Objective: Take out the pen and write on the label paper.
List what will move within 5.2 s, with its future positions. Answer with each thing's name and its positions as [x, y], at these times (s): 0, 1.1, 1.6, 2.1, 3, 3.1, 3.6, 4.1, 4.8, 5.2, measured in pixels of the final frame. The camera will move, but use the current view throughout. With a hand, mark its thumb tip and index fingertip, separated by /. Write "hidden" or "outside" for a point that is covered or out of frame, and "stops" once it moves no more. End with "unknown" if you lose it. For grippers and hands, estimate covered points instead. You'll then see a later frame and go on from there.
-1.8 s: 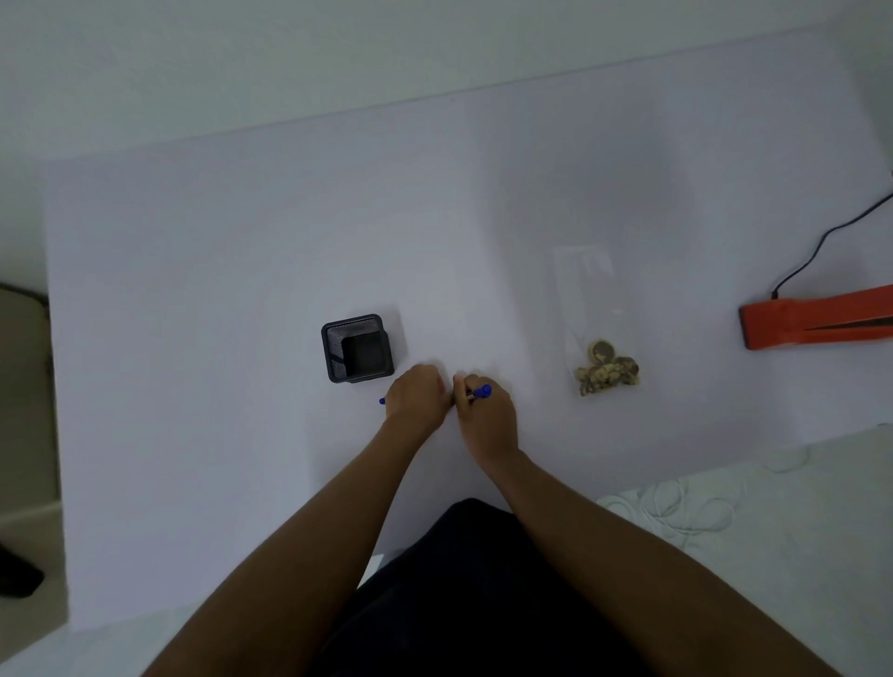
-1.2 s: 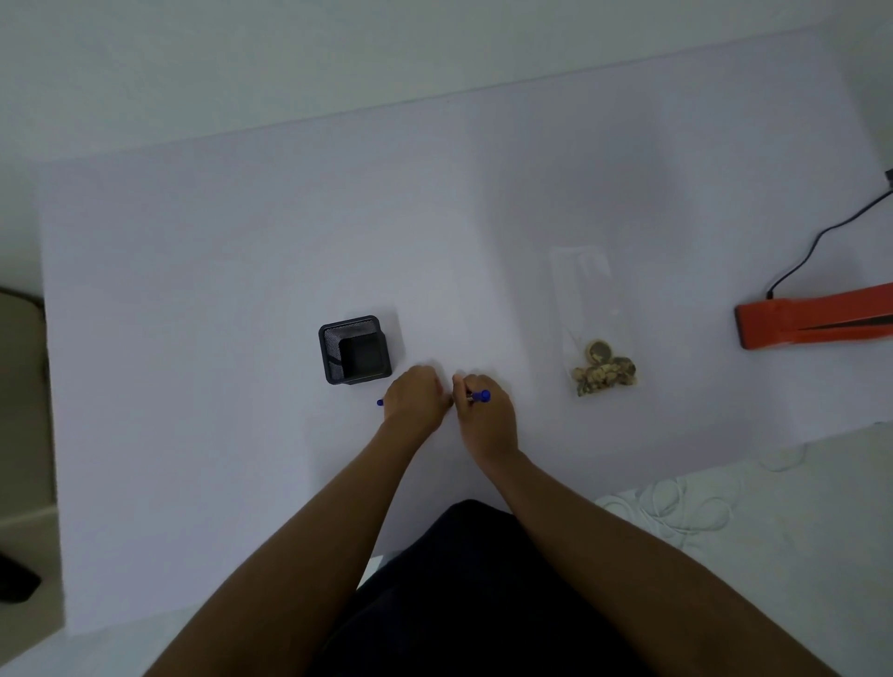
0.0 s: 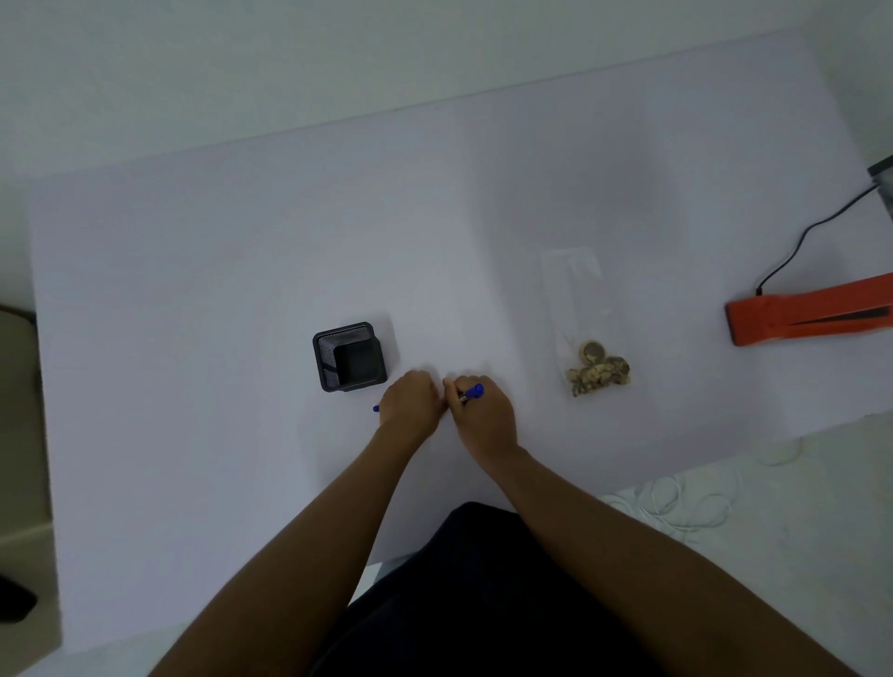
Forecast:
blue marker pen: [469, 394] [470, 393] [468, 391] [476, 388] [469, 399] [466, 394] [440, 348] [424, 337] [390, 321] [295, 358]
blue pen cap: [377, 408] [378, 407] [377, 408] [376, 407] [360, 388] [357, 385] [341, 368] [335, 359] [305, 350] [306, 334]
small white label sticker: hidden hidden hidden [449, 400] [409, 412] stops
left hand: [439, 387]/[429, 406] [440, 390]/[430, 409] [440, 395]/[430, 410] [444, 397]/[430, 405] [380, 407]/[378, 412] [379, 406]/[383, 407] [322, 370]/[348, 359] [312, 356]/[342, 345] [291, 337]/[321, 374] [245, 344]/[236, 375]
right hand: [451, 382]/[457, 408] [453, 383]/[459, 409] [455, 379]/[458, 405] [462, 376]/[468, 405] [433, 385]/[439, 401] [423, 383]/[424, 390] [407, 313]/[382, 346] [384, 299]/[362, 339] [345, 285]/[348, 336] [382, 333]/[388, 346]

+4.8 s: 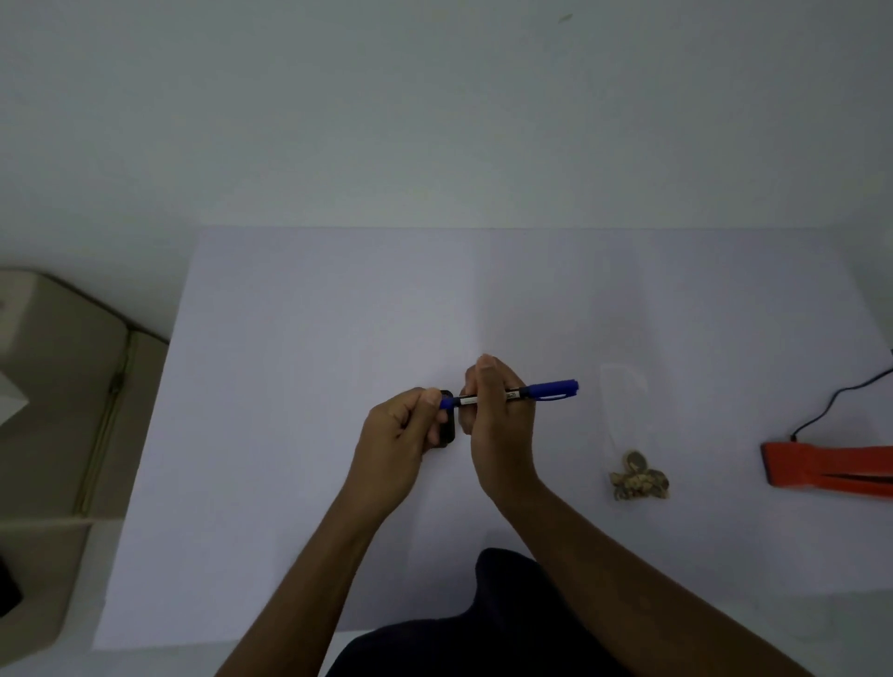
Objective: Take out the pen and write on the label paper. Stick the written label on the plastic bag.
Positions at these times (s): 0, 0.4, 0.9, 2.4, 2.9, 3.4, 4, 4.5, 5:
blue marker pen: [508, 395] [398, 409] [418, 402] [393, 289] stops
blue pen cap: [445, 403] [421, 391] [402, 382] [383, 272] stops
black mesh pen holder: [441, 420] [441, 420] [425, 409] [399, 301] stops
small white label sticker: [505, 472] [505, 472] [505, 472] hidden [568, 485] [560, 482] [565, 474] [560, 452] [650, 433]
left hand: [430, 391]/[446, 425] [364, 388]/[348, 412] [402, 380]/[394, 385] [525, 473]/[513, 481] [522, 482]/[517, 490] [507, 480]/[509, 487] [511, 472]/[508, 475] [499, 459]/[502, 460] [570, 438]/[574, 432]
right hand: [480, 361]/[475, 399] [467, 403]/[467, 415] [449, 405]/[449, 417] [544, 456]/[541, 451] [555, 492]/[541, 478] [546, 496]/[526, 478] [518, 471]/[515, 461] [512, 472]/[526, 492] [587, 436]/[580, 439]

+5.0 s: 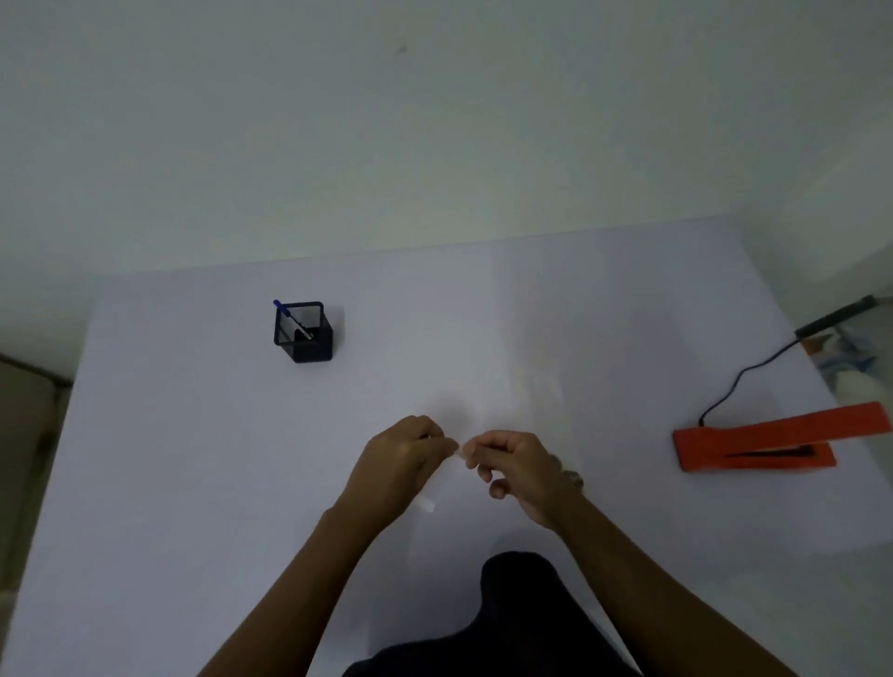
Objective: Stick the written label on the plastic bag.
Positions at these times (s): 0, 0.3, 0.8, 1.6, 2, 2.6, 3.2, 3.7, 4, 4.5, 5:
small white label sticker: [459, 449] [514, 427] [549, 440] [543, 435] [542, 436] [545, 436] [541, 437] [540, 437] [543, 434] [536, 438] [492, 352]
clear plastic bag with brown pieces: [547, 416] [547, 416] [547, 416] [547, 416] [547, 416] [547, 416] [547, 416] [547, 416] [547, 416] [543, 442] [500, 354]
left hand: [449, 455]/[455, 448] [500, 429]/[493, 423] [541, 442]/[539, 450] [537, 435]/[536, 443] [534, 436]/[534, 445] [533, 435]/[523, 441] [529, 436]/[520, 442] [529, 437]/[518, 443] [533, 427]/[520, 441] [520, 462]/[504, 469] [489, 376]/[481, 383]
right hand: [468, 450]/[463, 454] [526, 427]/[524, 423] [554, 443]/[557, 442] [549, 438]/[554, 439] [547, 438]/[558, 436] [554, 438]/[577, 435] [547, 432]/[572, 432] [546, 433]/[571, 434] [548, 432]/[571, 433] [571, 465]/[580, 468] [533, 386]/[527, 378]

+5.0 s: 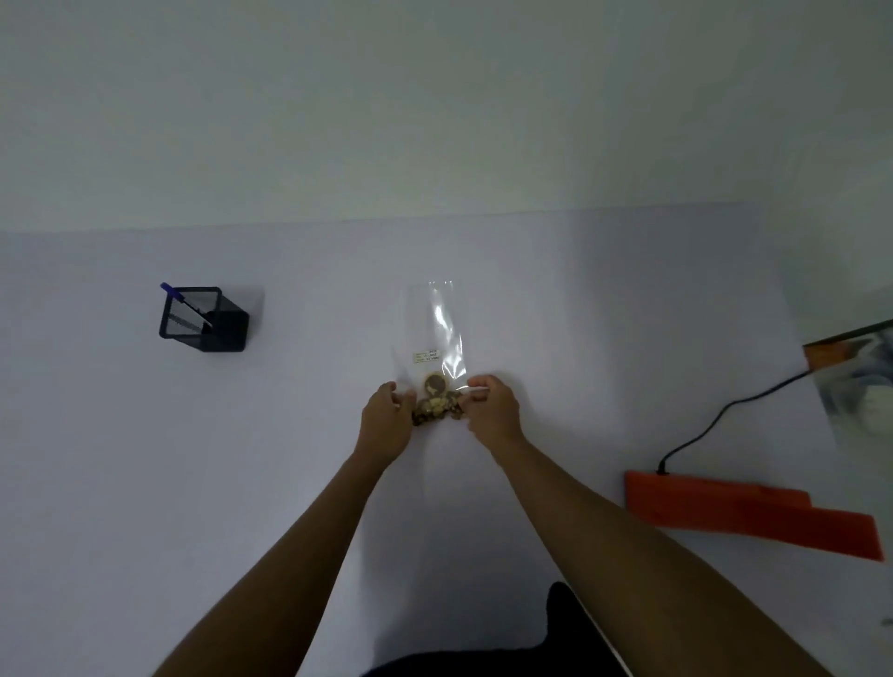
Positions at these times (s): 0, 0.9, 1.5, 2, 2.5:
orange heat sealer: [735, 510] [735, 510] [758, 516] [711, 409] [685, 324]
left hand: [409, 390]/[405, 393] [522, 441]/[511, 427] [702, 499]/[672, 488] [672, 399]/[651, 401] [640, 312]/[616, 322]
right hand: [469, 400]/[465, 389] [538, 458]/[542, 437] [781, 584]/[811, 551] [752, 466]/[762, 424] [739, 374]/[734, 337]

